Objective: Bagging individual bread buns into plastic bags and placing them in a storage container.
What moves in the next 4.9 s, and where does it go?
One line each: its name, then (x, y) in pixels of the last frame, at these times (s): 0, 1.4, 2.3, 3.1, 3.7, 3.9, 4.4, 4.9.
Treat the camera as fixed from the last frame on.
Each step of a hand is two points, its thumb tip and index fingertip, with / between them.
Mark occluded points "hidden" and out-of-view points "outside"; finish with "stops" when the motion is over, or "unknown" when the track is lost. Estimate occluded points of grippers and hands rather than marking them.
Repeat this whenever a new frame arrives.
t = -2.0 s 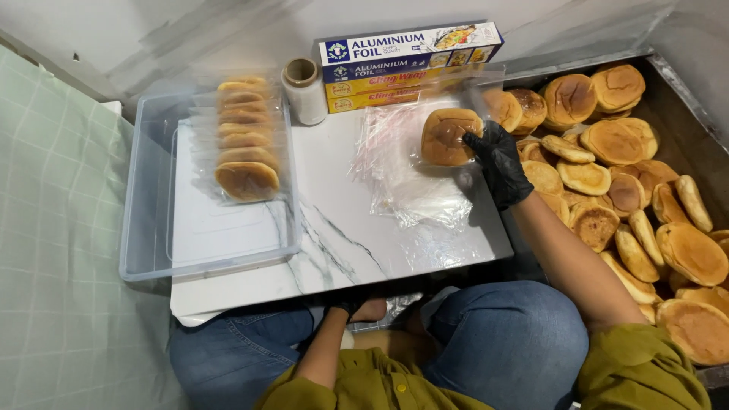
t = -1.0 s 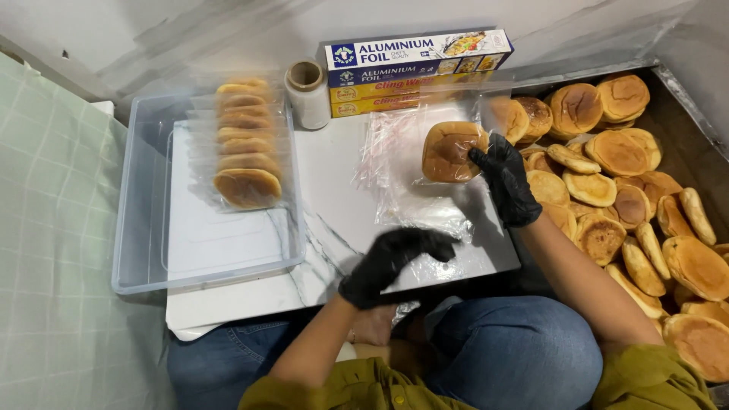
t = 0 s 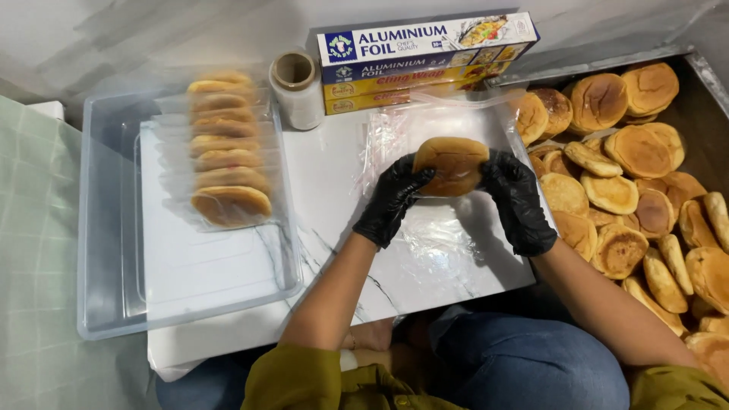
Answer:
bun in clear zip bag: (451, 166) (453, 163) (437, 181) (440, 183) (441, 183) (441, 182) (438, 176) (436, 173)
left hand: (433, 172)/(425, 154) (413, 162)/(429, 139) (423, 151)/(425, 144) (416, 152)/(417, 142) (393, 157)/(406, 159) (411, 160)/(414, 151) (421, 157)/(414, 150) (402, 161)/(400, 149)
right hand: (482, 164)/(484, 159) (462, 176)/(474, 159) (480, 157)/(487, 139) (475, 161)/(482, 148) (484, 158)/(489, 145) (483, 158)/(490, 145) (484, 163)/(493, 151) (494, 170)/(495, 154)

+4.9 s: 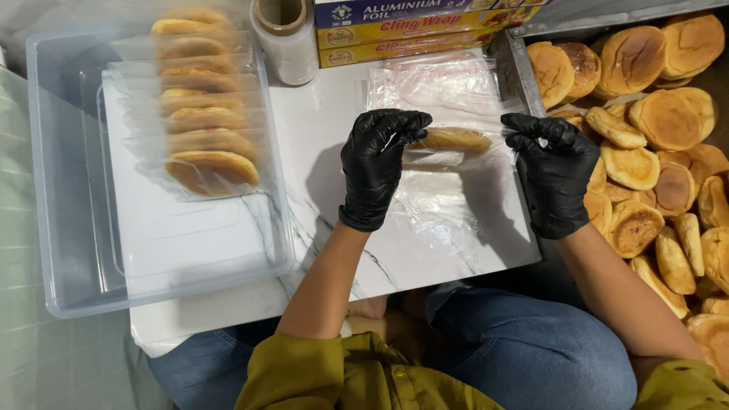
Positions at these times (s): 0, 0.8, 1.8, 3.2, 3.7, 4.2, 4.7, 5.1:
bun in clear zip bag: (450, 145) (464, 171) (455, 176) (233, 195) (232, 210) (247, 230) (241, 216) (240, 212)
left hand: (414, 131)/(413, 117) (419, 126)/(420, 127) (452, 170)/(431, 134) (207, 187)/(194, 159) (205, 194)/(136, 151) (237, 252)/(237, 207) (226, 233)/(218, 177) (227, 213)/(222, 175)
right hand: (514, 142)/(518, 124) (520, 123)/(519, 131) (512, 117)/(515, 121) (549, 120)/(545, 116) (547, 120)/(540, 117) stops

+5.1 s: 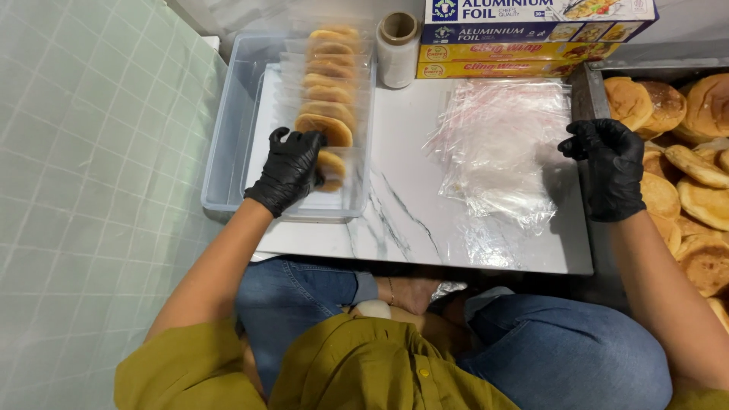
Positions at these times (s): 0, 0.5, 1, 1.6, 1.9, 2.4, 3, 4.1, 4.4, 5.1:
bun in clear zip bag: (327, 170) (327, 152) (334, 150) (318, 155) stops
clear plastic zip bag: hidden hidden hidden hidden hidden (489, 161) (489, 154) (499, 163) (505, 161) (550, 115)
left hand: (318, 176)/(322, 143) (317, 159)/(319, 132) (328, 152)/(330, 113) (351, 159)/(334, 115) (484, 181)/(477, 144) (481, 152)/(485, 122) (477, 138)/(496, 118) (489, 148)/(481, 126) (490, 141)/(486, 134) (471, 154)/(481, 121)
right hand: (586, 133)/(580, 129) (582, 135)/(578, 132) (575, 138)/(570, 134) (573, 141)/(568, 135) (555, 136)/(549, 135) (537, 138)/(535, 137) (550, 122)/(546, 111) (533, 143)/(538, 133) (539, 134)/(549, 124) (537, 137)/(538, 124)

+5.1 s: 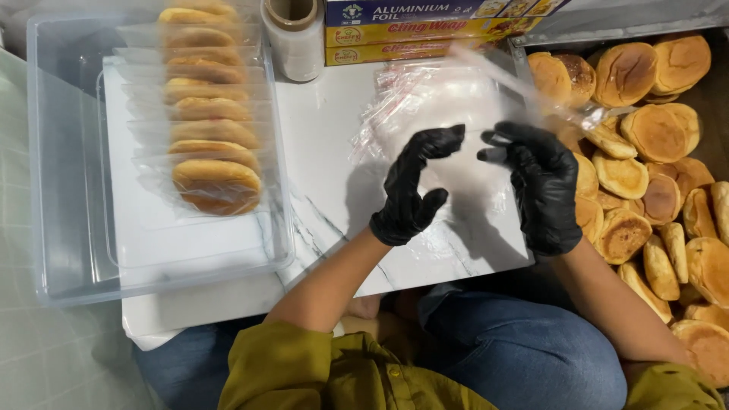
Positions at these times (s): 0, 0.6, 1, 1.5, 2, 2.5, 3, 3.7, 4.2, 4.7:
clear plastic zip bag: (524, 114) (475, 152) (469, 172) (472, 179) (468, 187) (465, 186) (457, 186) (464, 199) (463, 197) (455, 202)
left hand: (452, 191)/(454, 136) (456, 140)/(440, 131) (449, 132)/(445, 112) (456, 133)/(447, 119) (446, 147)/(442, 142) (448, 141)/(442, 139) (442, 137)/(431, 149) (443, 139)/(441, 157) (432, 140)/(434, 153) (428, 149)/(440, 114)
right hand: (510, 142)/(511, 126) (508, 135)/(509, 121) (512, 134)/(512, 122) (510, 136)/(512, 123) (514, 135)/(521, 128) (520, 129)/(518, 130) (518, 142)/(514, 135) (528, 133)/(513, 140) (612, 156)/(636, 109) (642, 141)/(643, 128)

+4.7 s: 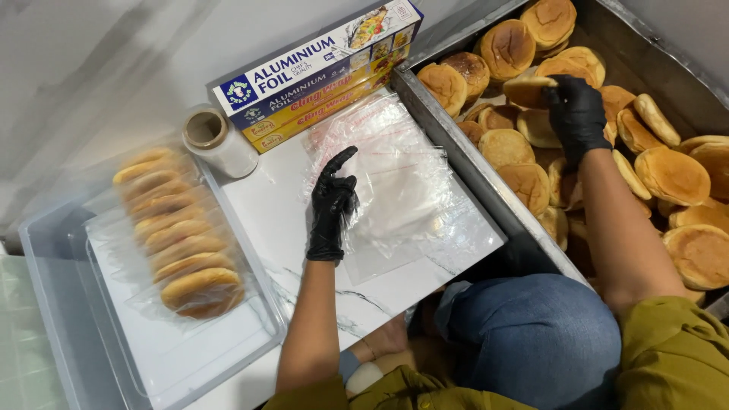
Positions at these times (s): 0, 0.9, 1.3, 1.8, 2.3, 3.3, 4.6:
clear plastic zip bag: (396, 219) (383, 221) (375, 228) (380, 238) (382, 222) stops
golden bread bun: (531, 92) (372, 176) (355, 168) (352, 169) (355, 167) (361, 172) (364, 174)
left hand: (354, 185)/(353, 153) (363, 184)/(364, 193) (347, 176)/(355, 187) (337, 182)/(347, 180) (332, 175)/(350, 178) (348, 180)/(348, 173) (345, 183)/(354, 185)
right hand: (553, 92)/(549, 81) (385, 152)/(374, 163) (360, 216)/(340, 159) (364, 231)/(336, 179) (366, 200)/(348, 149) (366, 181)/(354, 125) (374, 187)/(352, 140)

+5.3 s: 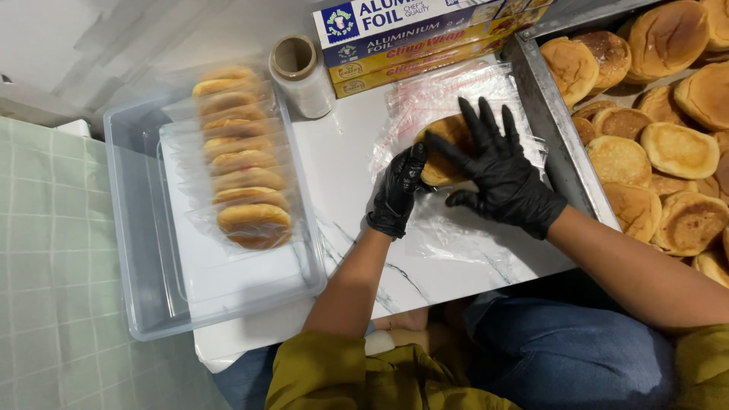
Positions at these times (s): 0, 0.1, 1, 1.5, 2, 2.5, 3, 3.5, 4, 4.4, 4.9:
clear plastic zip bag: (453, 216) (446, 222) (456, 206) (455, 221) (460, 198) (469, 207) (453, 208) (457, 206) (458, 210) (442, 208) (449, 200)
golden bread bun: (448, 149) (441, 145) (456, 160) (457, 178) (519, 91) (501, 99) (473, 138) (466, 158) (463, 182) (450, 182) (466, 174)
left hand: (433, 148)/(435, 149) (426, 146)/(430, 150) (434, 166)/(437, 128) (436, 159)/(433, 145) (433, 160)/(435, 142) (447, 162)/(444, 157) (434, 153)/(433, 158) (428, 153)/(425, 144) (438, 153)/(430, 139) (428, 153)/(423, 136) (447, 140)/(424, 123)
right hand: (439, 205)/(432, 130) (432, 214)/(420, 149) (461, 167)/(471, 143) (462, 176)/(457, 161) (532, 99)/(536, 76) (518, 85)/(517, 79) (484, 126)/(483, 87) (476, 139)/(480, 116) (460, 159)/(456, 138) (457, 174)/(446, 139) (465, 159)/(468, 128)

